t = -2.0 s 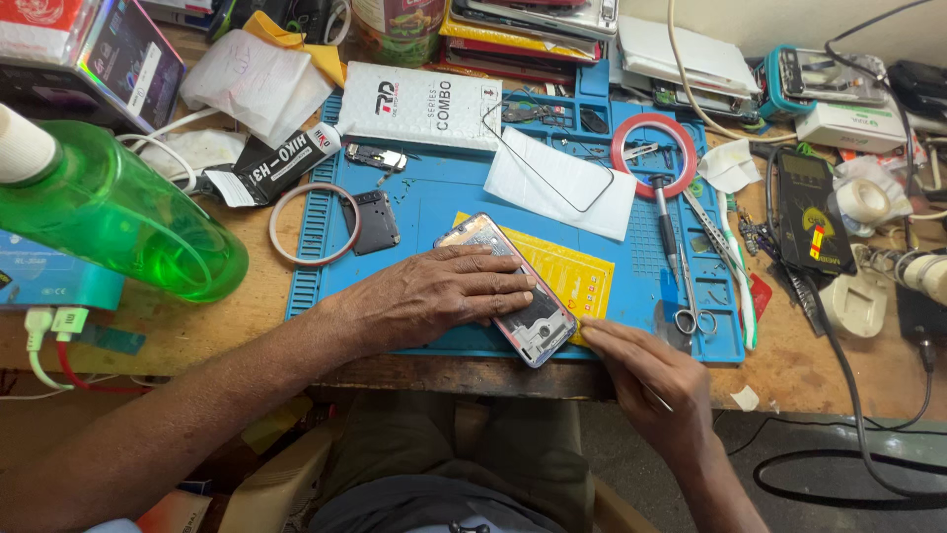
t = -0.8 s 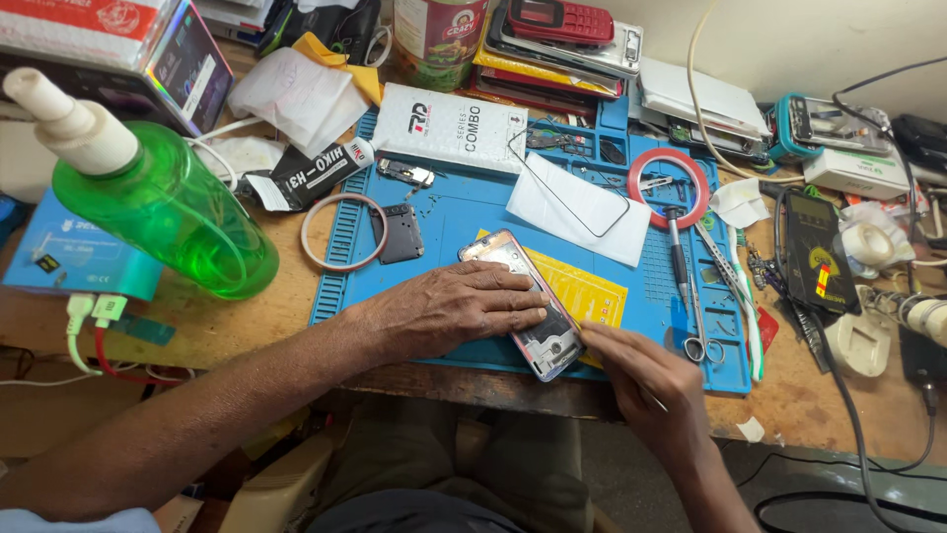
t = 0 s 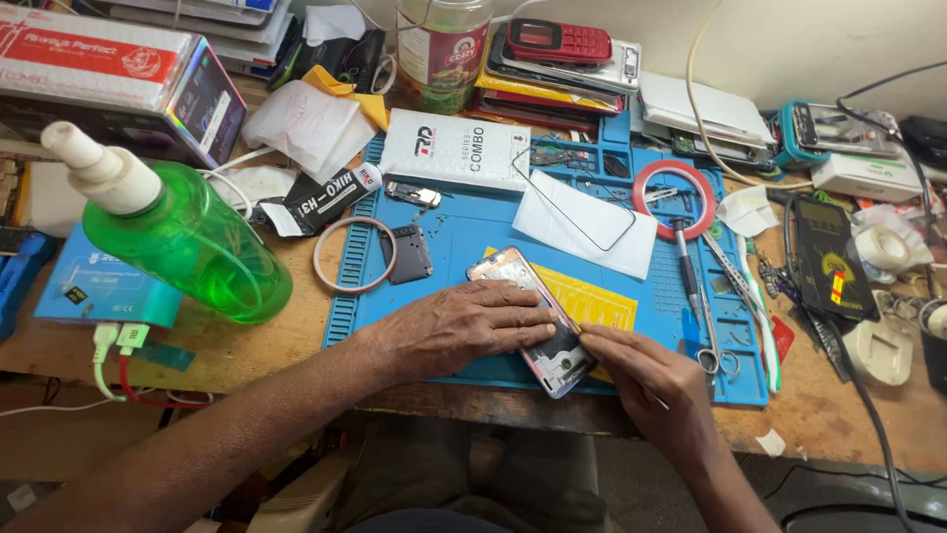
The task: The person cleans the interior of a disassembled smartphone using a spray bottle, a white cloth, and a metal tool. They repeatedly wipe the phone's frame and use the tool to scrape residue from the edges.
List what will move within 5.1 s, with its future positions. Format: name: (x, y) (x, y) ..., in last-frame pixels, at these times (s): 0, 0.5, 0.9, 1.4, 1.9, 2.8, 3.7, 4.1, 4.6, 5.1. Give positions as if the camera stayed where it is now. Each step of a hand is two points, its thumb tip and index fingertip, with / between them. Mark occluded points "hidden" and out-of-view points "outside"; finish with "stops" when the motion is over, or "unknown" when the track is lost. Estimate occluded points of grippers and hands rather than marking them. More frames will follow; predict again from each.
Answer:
disassembled smartphone frame: (533, 323) (531, 326) (534, 328) (537, 333) (535, 330) (533, 337) (536, 337) (534, 326) (548, 328) (555, 326)
thin metal scraping tool: (639, 382) (623, 356) (625, 368) (617, 363) (603, 338) (588, 334) (590, 327) (606, 342) (693, 328) (687, 317)
left hand: (508, 336)/(549, 323) (504, 338)/(548, 328) (506, 341)/(550, 331) (513, 342)/(555, 332) (510, 345)/(553, 334) (509, 350)/(552, 340) (512, 350)/(554, 340) (509, 342)/(551, 334) (508, 341)/(562, 333) (520, 338)/(573, 332)
right hand: (599, 346)/(578, 324) (592, 346)/(572, 319) (586, 340)/(566, 309) (576, 338)/(559, 306) (572, 329)/(558, 297) (565, 320)/(545, 284) (565, 313)/(546, 279) (573, 326)/(558, 297) (721, 349)/(727, 328) (774, 208)/(783, 206)

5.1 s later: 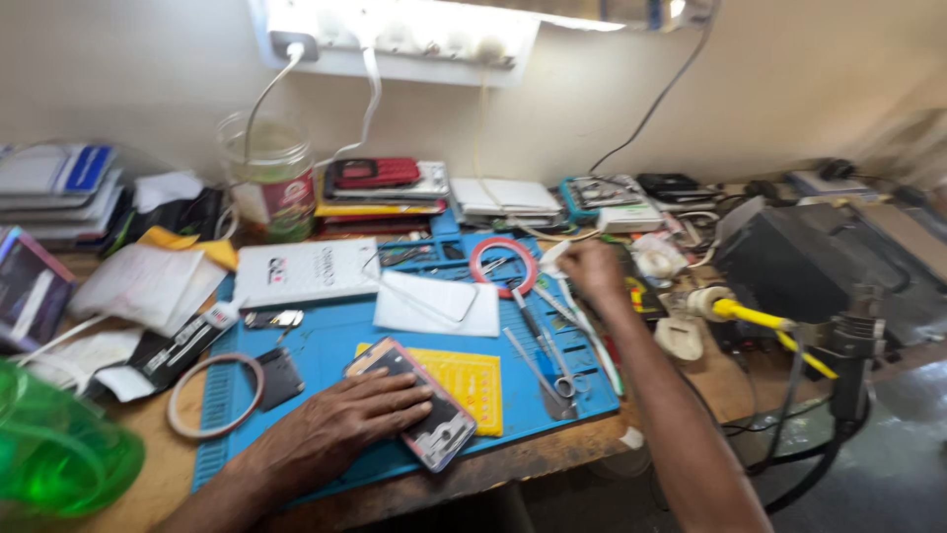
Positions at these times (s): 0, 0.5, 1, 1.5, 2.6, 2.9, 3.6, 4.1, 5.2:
disassembled smartphone frame: (411, 403) (393, 398) (413, 397) (397, 412) stops
small white cloth: (555, 259) (555, 259) (551, 262) (496, 289) outside outside (121, 485) (42, 332) outside
left hand: (384, 426)/(430, 402) (371, 423)/(412, 401) (380, 418)/(427, 398) (402, 361)/(402, 311) outside outside (107, 458)/(112, 434) outside outside
right hand: (564, 250)/(570, 248) (495, 392)/(488, 379) (547, 260)/(557, 250) (527, 268)/(514, 264) outside outside (118, 423)/(115, 365) (50, 302)/(78, 282) outside

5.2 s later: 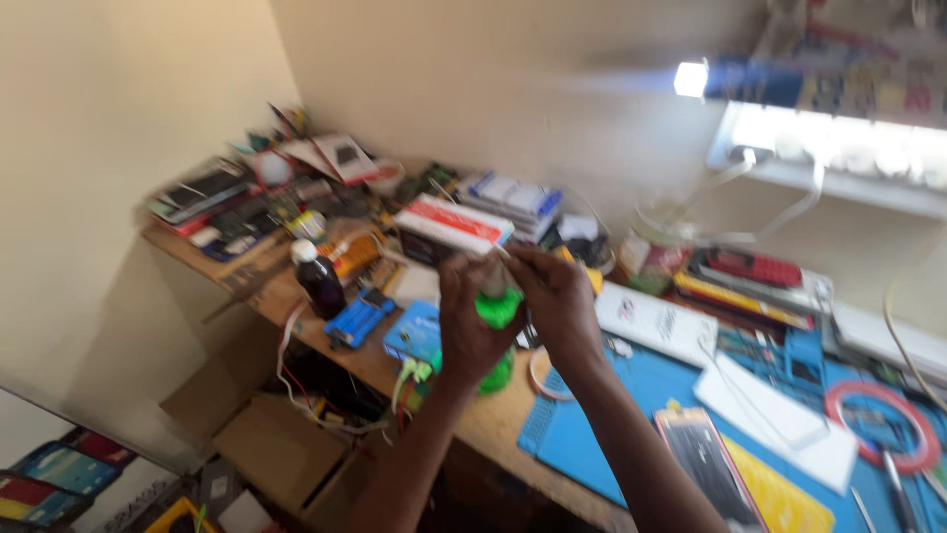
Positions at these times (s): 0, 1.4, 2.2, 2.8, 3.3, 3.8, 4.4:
disassembled smartphone frame: (707, 471) (706, 485) (708, 486) (710, 491) (708, 489) (707, 492) (706, 497)
small white cloth: (497, 271) (760, 520) (775, 511) (744, 468) (736, 459) (750, 484) (750, 482)
left hand: (529, 304)/(491, 255) outside/(741, 515) outside/(741, 515) outside/(739, 532) outside/(739, 524) outside/(738, 519) outside
right hand: (508, 263)/(505, 251) outside/(775, 532) outside/(754, 494) (746, 529)/(743, 481) (740, 510)/(733, 461) (740, 520)/(732, 470) outside/(746, 482)

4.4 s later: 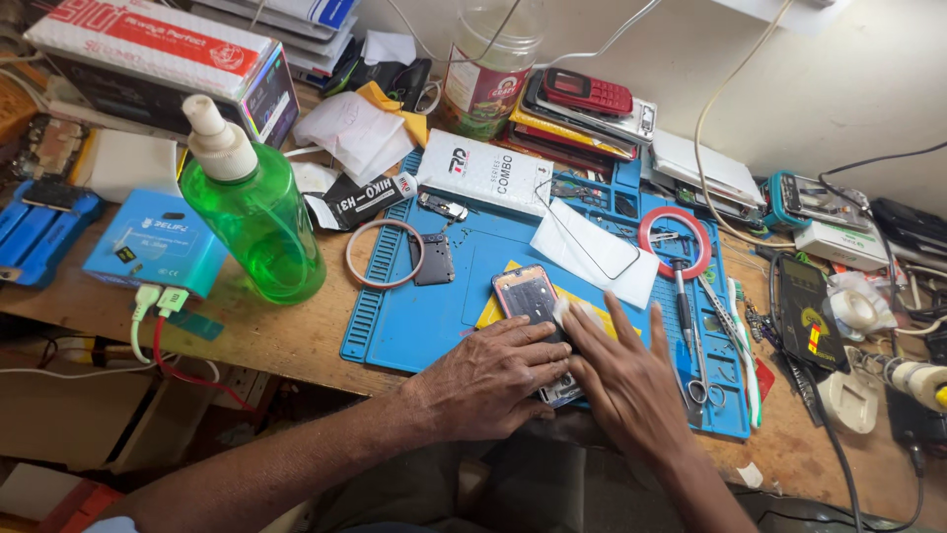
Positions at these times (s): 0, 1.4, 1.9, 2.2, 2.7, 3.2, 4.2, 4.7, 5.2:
small white cloth: (577, 312) (595, 333) (585, 318) (594, 331) (578, 309) (601, 363) (596, 348) (586, 332) (579, 323)
right hand: (577, 361)/(573, 312) (581, 382)/(583, 327) (577, 379)/(581, 324) (578, 387)/(584, 333) (570, 358)/(575, 313) (600, 371)/(604, 361) (593, 351)/(601, 352) (589, 340)/(599, 342) (585, 331)/(594, 332)

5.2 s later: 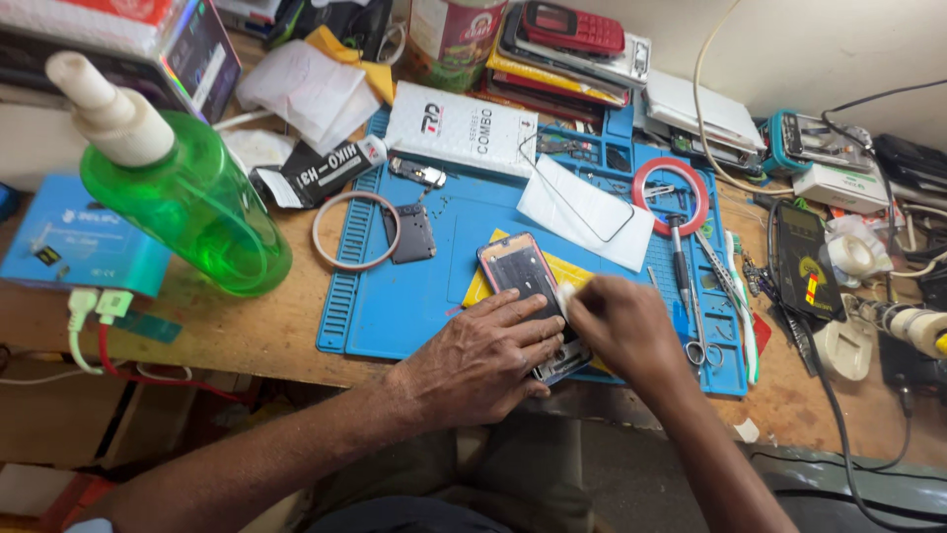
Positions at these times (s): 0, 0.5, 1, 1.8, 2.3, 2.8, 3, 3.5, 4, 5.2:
small white cloth: (567, 298) (557, 274) (533, 249) (649, 325) (647, 344) (643, 327) stops
left hand: (538, 396)/(559, 338) (539, 402)/(561, 342) (539, 406)/(558, 345) (542, 397)/(559, 333) (549, 404)/(580, 347) stops
right hand: (573, 304)/(583, 304) (555, 277)/(564, 278) (542, 258)/(550, 259) (660, 327)/(662, 309) (638, 360)/(646, 339) (610, 360)/(593, 346) (610, 358)/(596, 346) (600, 357)/(594, 348) (597, 350)/(593, 340) (605, 351)/(594, 343)

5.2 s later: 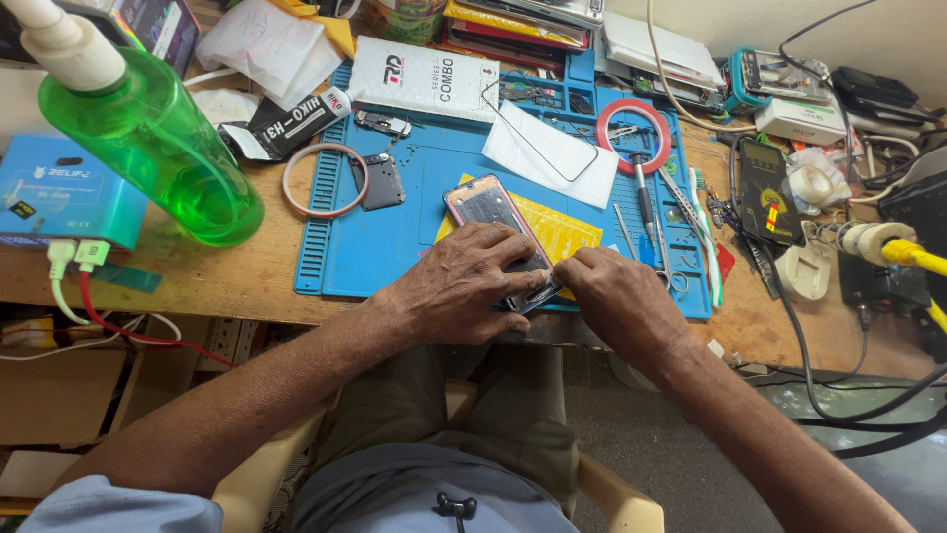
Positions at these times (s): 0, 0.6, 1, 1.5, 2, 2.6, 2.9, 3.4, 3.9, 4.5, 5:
disassembled smartphone frame: (503, 246) (504, 247) (508, 244) (523, 256) (509, 254) (504, 251) stops
thin metal scraping tool: (626, 235) (626, 235) (626, 235) (626, 235) (630, 251) (635, 271) (637, 281) (633, 281) stops
left hand: (523, 335)/(548, 279) (522, 336)/(547, 279) (554, 283)/(554, 274) (521, 333)/(558, 255) (531, 322)/(547, 244) (530, 321)/(545, 248) (531, 320)/(547, 246) (530, 319)/(544, 247) stops
right hand: (580, 285)/(568, 279) (571, 271)/(568, 264) (601, 288)/(598, 272) (689, 288)/(693, 269) (674, 261)/(672, 229) (613, 268)/(629, 253) (600, 271)/(608, 272) stops

